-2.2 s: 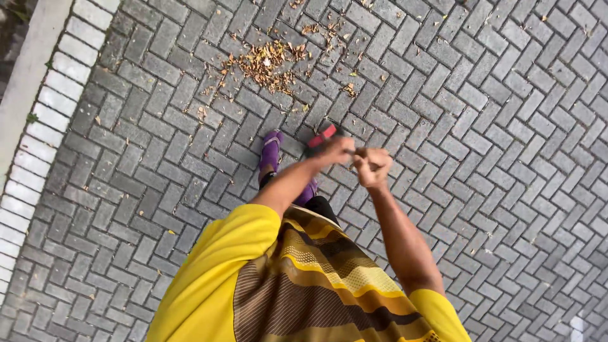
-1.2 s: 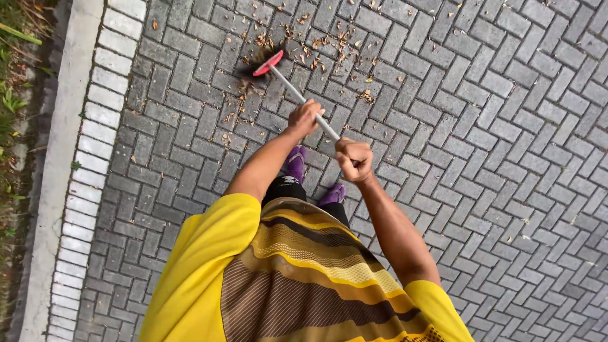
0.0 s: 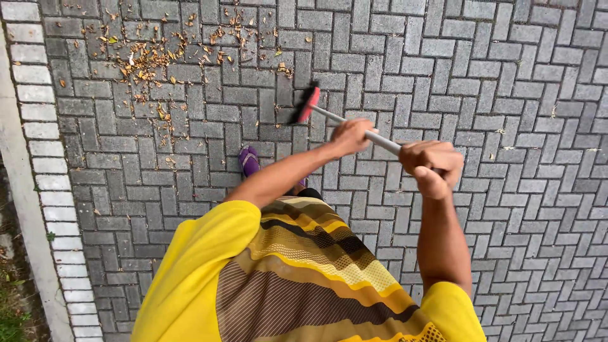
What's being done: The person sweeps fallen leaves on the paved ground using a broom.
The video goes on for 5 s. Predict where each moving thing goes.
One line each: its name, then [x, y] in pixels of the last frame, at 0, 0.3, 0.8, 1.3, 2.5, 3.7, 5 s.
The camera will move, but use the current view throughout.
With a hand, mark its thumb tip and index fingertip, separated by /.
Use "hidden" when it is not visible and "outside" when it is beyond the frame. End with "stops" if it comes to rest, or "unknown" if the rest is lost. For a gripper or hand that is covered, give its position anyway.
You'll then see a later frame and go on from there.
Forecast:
broom with red head and gray handle: [342, 121] [339, 112] [316, 59] outside outside outside outside
pile of dry fallen leaves: [147, 61] [147, 61] [147, 61] [147, 61] [147, 61] [147, 61] outside
left hand: [375, 134]/[366, 138] [358, 125]/[351, 126] [355, 79]/[347, 81] [257, 21]/[252, 21] outside outside outside
right hand: [415, 167]/[426, 176] [356, 141]/[370, 149] [390, 75]/[402, 95] outside/[256, 8] outside outside outside

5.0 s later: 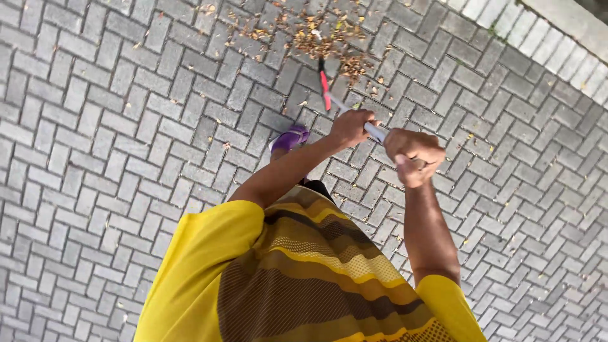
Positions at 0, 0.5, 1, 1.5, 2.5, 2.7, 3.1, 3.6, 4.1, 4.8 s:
broom with red head and gray handle: [349, 112] [315, 128] [245, 92] [183, 57] outside outside outside outside outside outside
pile of dry fallen leaves: [331, 40] [329, 39] [329, 39] [329, 39] [329, 39] [334, 15] [319, 9] stops
left hand: [378, 125]/[370, 124] [334, 134]/[333, 127] [298, 104]/[294, 97] [226, 81]/[226, 69] [248, 13]/[248, 5] outside outside outside outside outside
right hand: [398, 153]/[404, 162] [329, 143]/[332, 151] [321, 87]/[333, 95] [166, 55]/[164, 51] outside outside outside outside outside outside

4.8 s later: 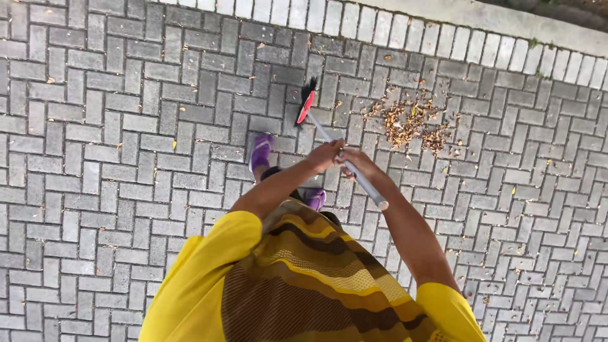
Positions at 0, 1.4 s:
left hand: [339, 157]/[343, 143] [290, 49]/[294, 41]

